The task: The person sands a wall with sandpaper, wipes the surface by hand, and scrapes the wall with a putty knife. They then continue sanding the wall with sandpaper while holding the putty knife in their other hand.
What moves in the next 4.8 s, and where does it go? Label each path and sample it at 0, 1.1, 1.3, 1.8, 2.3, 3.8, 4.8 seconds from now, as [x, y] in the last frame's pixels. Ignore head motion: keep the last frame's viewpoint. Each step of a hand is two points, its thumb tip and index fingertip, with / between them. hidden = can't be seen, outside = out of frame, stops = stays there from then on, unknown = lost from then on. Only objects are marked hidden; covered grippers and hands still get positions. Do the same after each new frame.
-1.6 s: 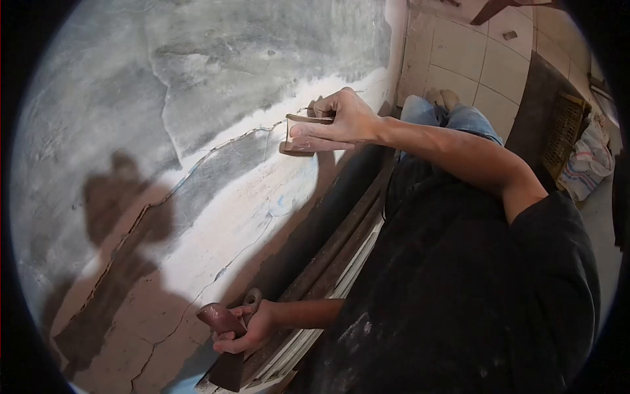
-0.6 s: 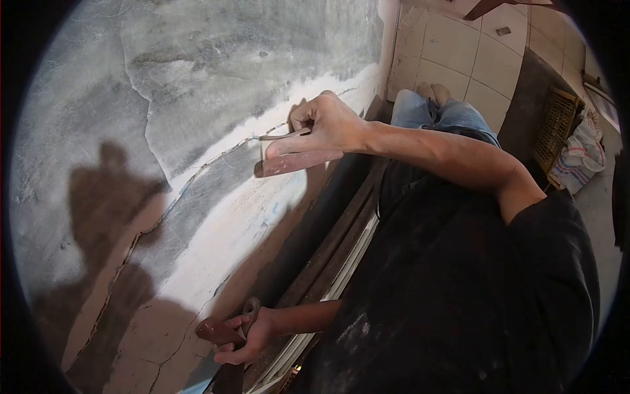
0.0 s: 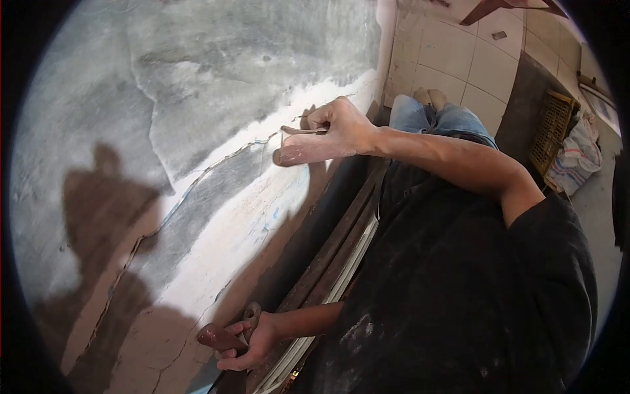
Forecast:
folded sheet of sandpaper: [303, 147] [307, 138] [279, 155] [303, 137] [305, 136] [350, 133] [297, 147]
putty knife with reddish-brown sandpaper: [225, 343] [225, 342] [225, 343] [226, 342] [225, 343] [348, 164] [303, 179]
left hand: [216, 365]/[227, 347] [217, 365]/[229, 346] [216, 365]/[228, 345] [215, 363]/[227, 346] [216, 365]/[226, 348] [356, 150]/[344, 132] [297, 165]/[299, 152]
right hand: [294, 156]/[328, 140] [296, 137]/[324, 131] [280, 147]/[304, 141] [294, 134]/[320, 125] [296, 133]/[306, 120] [516, 191]/[515, 190] [508, 200]/[493, 202]

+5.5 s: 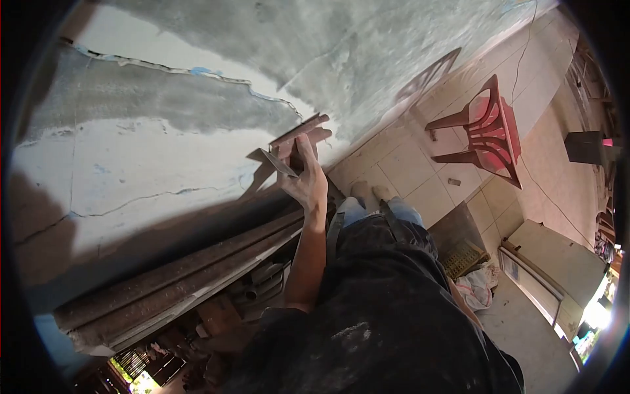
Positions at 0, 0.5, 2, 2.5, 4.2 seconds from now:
folded sheet of sandpaper: [300, 129] [322, 137] [299, 152] [306, 149] [303, 141]
putty knife with reddish-brown sandpaper: [287, 158] [314, 163] [286, 179] [288, 173] hidden
left hand: [301, 137]/[299, 133] [325, 140]/[329, 141] [311, 163]/[293, 159] [314, 160]/[296, 153] unknown
right hand: [437, 265]/[431, 264] [455, 266]/[445, 272] [414, 279]/[404, 278] [391, 301]/[394, 281] [279, 158]/[285, 131]

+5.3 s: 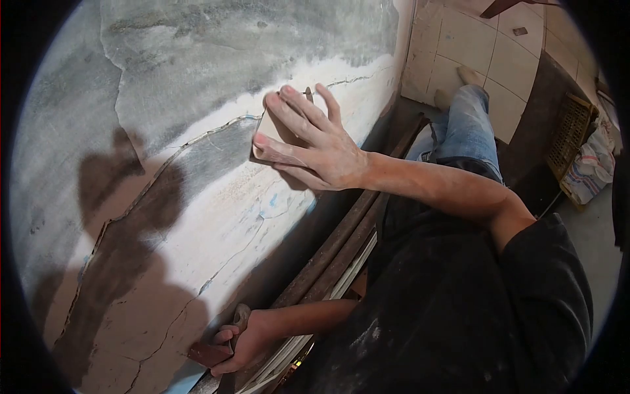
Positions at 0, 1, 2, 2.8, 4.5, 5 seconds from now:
folded sheet of sandpaper: [280, 133] [278, 141] [336, 96] [340, 98] [352, 81] [342, 87]
putty knife with reddish-brown sandpaper: [213, 355] [209, 355] [207, 354] [207, 350] hidden [217, 338]
right hand: [280, 168]/[254, 144] [286, 186]/[270, 139] [328, 112]/[336, 95] [327, 98]/[349, 89] [332, 77]/[364, 72] [329, 92]/[346, 90]

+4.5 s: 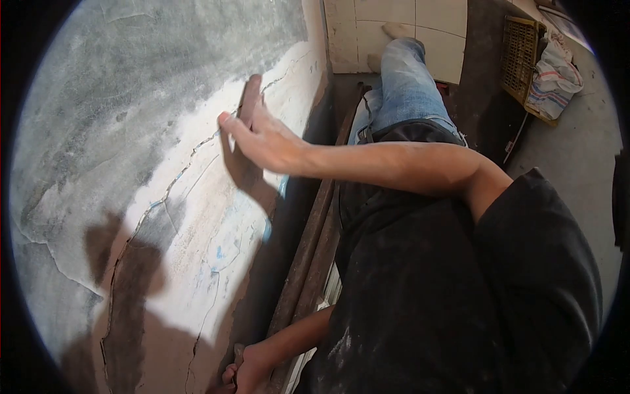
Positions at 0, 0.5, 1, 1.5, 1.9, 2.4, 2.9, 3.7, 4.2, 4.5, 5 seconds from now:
folded sheet of sandpaper: [248, 102] [238, 116] [240, 123] [213, 171] [209, 172] [214, 198] [208, 218] [194, 238] [220, 199] [207, 219] [205, 214]
putty knife with reddish-brown sandpaper: hidden [227, 382] outside [222, 393] [226, 383] [228, 368] stops
right hand: [221, 114]/[262, 84] [218, 137]/[251, 111] [228, 164]/[246, 128] [227, 189]/[215, 146] [218, 177]/[199, 153] [200, 211]/[205, 172] [195, 212]/[222, 174] [182, 228]/[213, 192] [206, 195]/[229, 166] [197, 204]/[223, 182] [196, 202]/[220, 178]

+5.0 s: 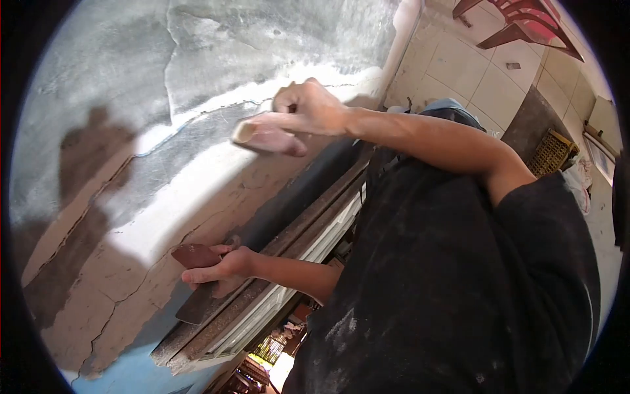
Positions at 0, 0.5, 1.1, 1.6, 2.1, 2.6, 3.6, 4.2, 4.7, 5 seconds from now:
folded sheet of sandpaper: [268, 138] [296, 115] [259, 134] [273, 125] [291, 117] [290, 113] [288, 124] [298, 116] [274, 127] [300, 119]
putty knife with reddish-brown sandpaper: [201, 270] [202, 267] [219, 239] stops
left hand: [180, 276]/[195, 265] [182, 270]/[198, 259] [206, 223]/[215, 227] stops
right hand: [269, 125]/[295, 121] [286, 106]/[313, 104] [264, 120]/[294, 118] [273, 111]/[304, 110] [283, 104]/[310, 106] [279, 103]/[309, 102] [286, 107]/[301, 105] [289, 102]/[290, 97] [278, 113]/[290, 106] [290, 109]/[313, 102]

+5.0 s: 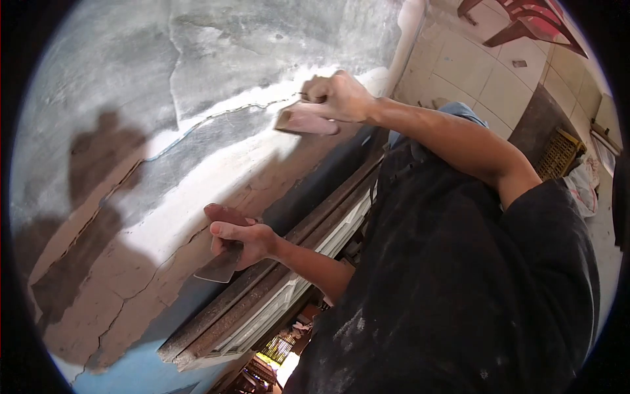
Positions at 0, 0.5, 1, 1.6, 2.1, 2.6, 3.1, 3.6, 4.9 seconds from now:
folded sheet of sandpaper: [305, 121] [280, 131] [293, 122] [299, 120] [279, 127] [284, 127] [301, 121] [301, 118] [270, 131]
right hand: [295, 112]/[318, 104] [279, 117]/[308, 109] [287, 109]/[313, 106] [287, 110]/[319, 108] [275, 114]/[308, 114] [286, 114]/[313, 110] [291, 109]/[317, 108] [292, 106]/[317, 106] [270, 116]/[302, 113]

